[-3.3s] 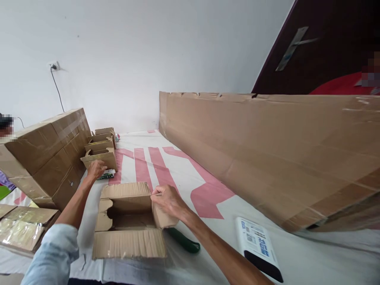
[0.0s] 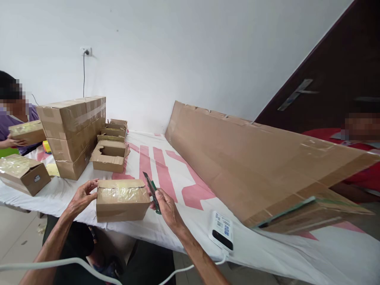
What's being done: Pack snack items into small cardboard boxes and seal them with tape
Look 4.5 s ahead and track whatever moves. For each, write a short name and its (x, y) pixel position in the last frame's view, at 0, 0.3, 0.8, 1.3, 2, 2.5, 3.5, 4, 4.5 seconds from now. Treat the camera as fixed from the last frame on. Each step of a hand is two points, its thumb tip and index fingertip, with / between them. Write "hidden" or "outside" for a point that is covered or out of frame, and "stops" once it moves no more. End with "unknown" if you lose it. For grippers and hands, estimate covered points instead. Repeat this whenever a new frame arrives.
green utility knife: (153, 192) (146, 184) (114, 187) (104, 186) (144, 186) (168, 205) (186, 217) stops
small taped cardboard box: (122, 200) (126, 201) (127, 205) (127, 204) (127, 203) (130, 203) (123, 194) hidden hidden
left hand: (101, 191)/(99, 189) (106, 197)/(108, 188) (108, 201)/(113, 189) (108, 201)/(113, 189) (105, 197)/(108, 186) (109, 212)/(110, 179) (105, 203)/(108, 174) unknown
right hand: (156, 189)/(149, 196) (153, 187)/(152, 194) (125, 185)/(124, 189) (116, 183)/(122, 188) (144, 184)/(155, 185) (168, 206)/(167, 206) unknown

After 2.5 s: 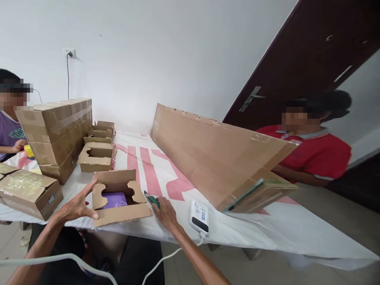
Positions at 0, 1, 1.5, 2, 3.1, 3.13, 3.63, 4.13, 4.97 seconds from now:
green utility knife: (153, 199) (162, 204) stops
small taped cardboard box: (119, 202) (112, 194) hidden hidden (120, 196) stops
purple tissue pack: (115, 200) hidden hidden (115, 194) (106, 154) (106, 154) (109, 153) (110, 144) (99, 149)
left hand: (98, 213)/(98, 180) (95, 205)/(97, 176) unknown

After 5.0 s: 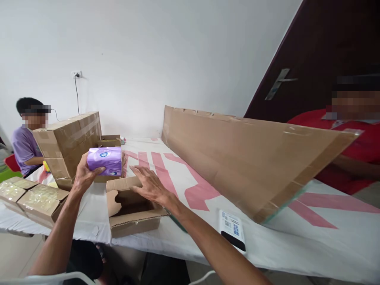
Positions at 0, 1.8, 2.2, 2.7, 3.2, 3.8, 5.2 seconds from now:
small taped cardboard box: (134, 207) (151, 207) (154, 204) (154, 205) (145, 198) stops
purple tissue pack: (106, 162) (116, 170) stops
small blue-edged label sticker: hidden hidden hidden (95, 230) (108, 220) (109, 222) (95, 217)
left hand: (105, 167)/(95, 152) (113, 175)/(109, 167) (97, 228)/(96, 224) (95, 229)/(97, 234) (108, 219)/(112, 227) (108, 232)/(107, 217) (57, 179)/(59, 181)
right hand: (130, 187)/(127, 167) (166, 191)/(168, 193) (169, 189)/(172, 191) (170, 191)/(172, 191) (126, 220)/(122, 220) (110, 218)/(114, 226) (91, 214)/(101, 224)

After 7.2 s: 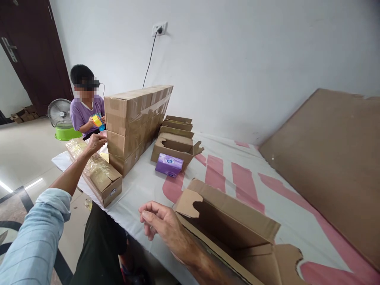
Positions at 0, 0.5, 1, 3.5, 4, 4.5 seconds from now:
small taped cardboard box: (232, 234) (232, 234) (232, 234) (232, 234) (233, 233) (216, 227)
right hand: (138, 211)/(139, 216) (166, 231)/(162, 233) (247, 258)/(232, 250) (317, 267)/(329, 250) (314, 272)/(288, 249) (282, 254)/(258, 231)

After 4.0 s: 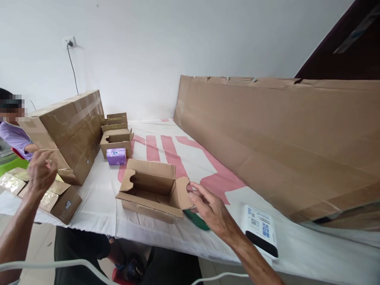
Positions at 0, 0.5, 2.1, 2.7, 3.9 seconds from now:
green utility knife: (197, 219) hidden (183, 206) (161, 194) (151, 209)
small taped cardboard box: (151, 193) (147, 195) (106, 158) stops
small taped cardboard box: (57, 200) (57, 200) (56, 202) (115, 208) (117, 219)
left hand: (58, 161)/(59, 154) (133, 224)/(137, 206) (45, 215)/(68, 183) (102, 191)/(100, 182) (100, 208)/(104, 198)
right hand: (185, 191)/(182, 185) (174, 190)/(168, 183) (186, 213)/(187, 214) (159, 200)/(158, 200) (152, 215)/(151, 208)

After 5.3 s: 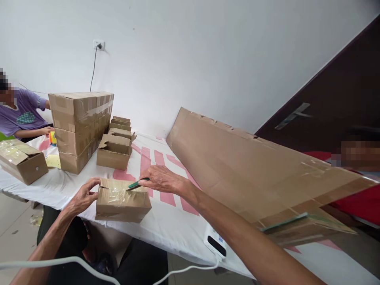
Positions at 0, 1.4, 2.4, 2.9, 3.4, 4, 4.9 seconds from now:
green utility knife: (137, 184) hidden (166, 209) stops
small taped cardboard box: (122, 200) (121, 198) (129, 202) (128, 199) (128, 199) (128, 199) (132, 198)
white Super Meal snack pouch: hidden (118, 197) (137, 162) (122, 149) (123, 152) (122, 153) (112, 158)
left hand: (104, 192)/(107, 185) (102, 209)/(105, 174) (113, 184)/(113, 162) (116, 157)/(113, 153) (119, 163)/(114, 159) (119, 163)/(115, 159) (109, 164)/(105, 161)
right hand: (137, 182)/(146, 191) (128, 198)/(124, 199) (149, 154)/(146, 158) (140, 156)/(138, 153) (131, 161)/(133, 161) (131, 161)/(133, 162) (144, 179)/(146, 169)

